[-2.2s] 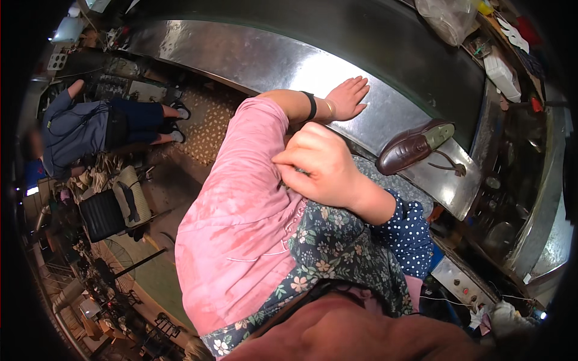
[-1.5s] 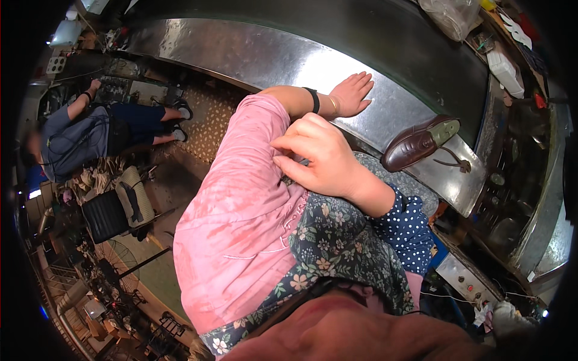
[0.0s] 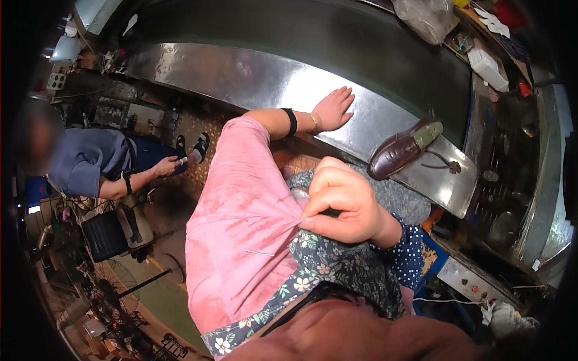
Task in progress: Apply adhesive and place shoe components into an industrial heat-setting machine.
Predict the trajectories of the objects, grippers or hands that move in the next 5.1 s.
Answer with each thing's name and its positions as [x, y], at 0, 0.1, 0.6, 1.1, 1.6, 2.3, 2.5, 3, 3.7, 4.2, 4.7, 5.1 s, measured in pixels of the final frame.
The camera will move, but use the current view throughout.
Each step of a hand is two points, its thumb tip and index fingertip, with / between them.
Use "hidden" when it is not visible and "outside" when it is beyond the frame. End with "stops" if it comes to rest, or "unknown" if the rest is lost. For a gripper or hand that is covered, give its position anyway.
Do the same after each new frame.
brown leather shoe on a green last: [404, 149] [404, 149] [404, 149] [404, 149] [404, 149] [421, 167] [444, 225] [395, 229] [433, 308] outside outside outside
right hand: [305, 224]/[310, 216] [306, 228]/[312, 220] [325, 246]/[329, 237] [320, 252]/[323, 245] [374, 231]/[382, 231] [412, 214]/[430, 204] [419, 255]/[447, 246] [405, 240]/[420, 239] [418, 309]/[434, 313] [440, 358]/outside outside [447, 352]/[450, 356]

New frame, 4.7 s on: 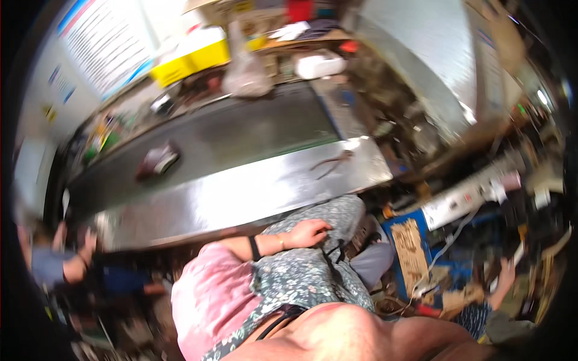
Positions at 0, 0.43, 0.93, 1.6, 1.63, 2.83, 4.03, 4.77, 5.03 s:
brown leather shoe on a green last: [510, 269] [507, 242] [500, 255] [490, 249] [492, 252] hidden [503, 249] stops
brown leather shoe on a green last: [158, 162] [158, 162] [158, 162] [158, 162] [158, 162] [158, 162] [165, 168] [190, 168] [238, 146]
left hand: [325, 234]/[330, 228] [321, 231]/[325, 225] [317, 231]/[320, 227] [317, 225]/[320, 221] [318, 226]/[321, 222] [314, 230]/[317, 226] [162, 163]/[162, 165] [206, 159]/[211, 152] [211, 174]/[224, 169]
right hand: [504, 260]/[512, 256] [499, 237]/[508, 233] [501, 245]/[511, 242] [488, 239]/[502, 239] [489, 240]/[502, 240] [505, 235]/[514, 237] [341, 254]/[342, 250] [347, 244]/[345, 239] [353, 202]/[359, 190]

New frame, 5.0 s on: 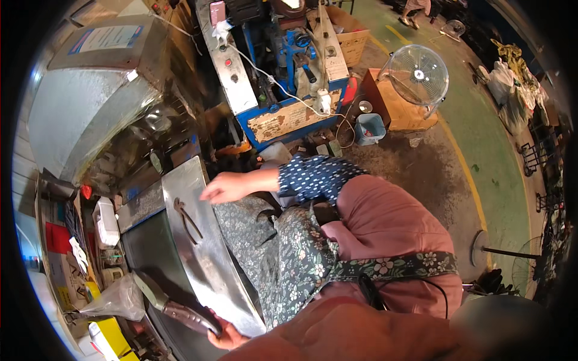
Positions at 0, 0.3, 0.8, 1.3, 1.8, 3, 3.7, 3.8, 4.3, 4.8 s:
brown leather shoe on a green last: [289, 9] [289, 9] [289, 9] [289, 9] [289, 9] [289, 9] [290, 13] [309, 13] [237, 69] [225, 230]
brown leather shoe on a green last: [176, 307] [211, 207] [263, 215] [241, 229] [251, 223] [239, 227] [213, 269] [212, 260] [209, 266] [209, 266]
left hand: [206, 333]/[201, 319] [201, 257]/[200, 234] [213, 207]/[222, 201] [218, 214]/[211, 209] [228, 204]/[219, 203] [227, 225]/[221, 219] [252, 262]/[227, 256] [249, 262]/[227, 257] [226, 227]/[221, 220] [183, 234]/[191, 217]
right hand: [214, 204]/[203, 196] [210, 188]/[189, 153] [245, 229]/[228, 219] [243, 193]/[249, 208] [248, 207]/[251, 200] [235, 203]/[228, 199] [301, 24]/[304, 4] [300, 29]/[306, 10] [266, 94]/[261, 59] [244, 217]/[245, 213]

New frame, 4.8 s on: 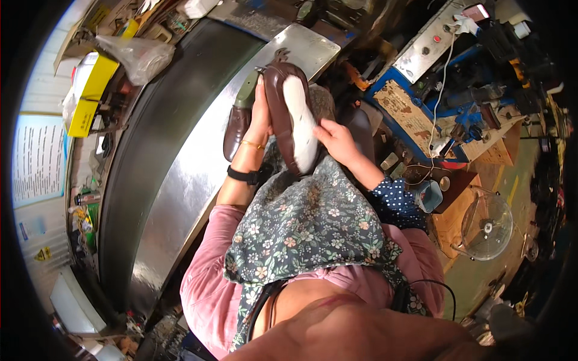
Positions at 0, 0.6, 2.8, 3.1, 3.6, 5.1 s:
brown leather shoe on a green last: [292, 117] [334, 103] [321, 19] stops
brown leather shoe on a green last: [240, 117] [244, 103] [523, 102] [527, 94] [517, 83] [517, 83]
left hand: [262, 78]/[283, 77] [252, 120]/[232, 102] [292, 147]/[294, 138] [297, 124]/[301, 119] unknown
right hand: [316, 129]/[318, 128] [377, 108]/[363, 103] [496, 85]/[508, 78] [502, 77]/[512, 72] [354, 152]/[354, 147] [347, 152]/[346, 147]

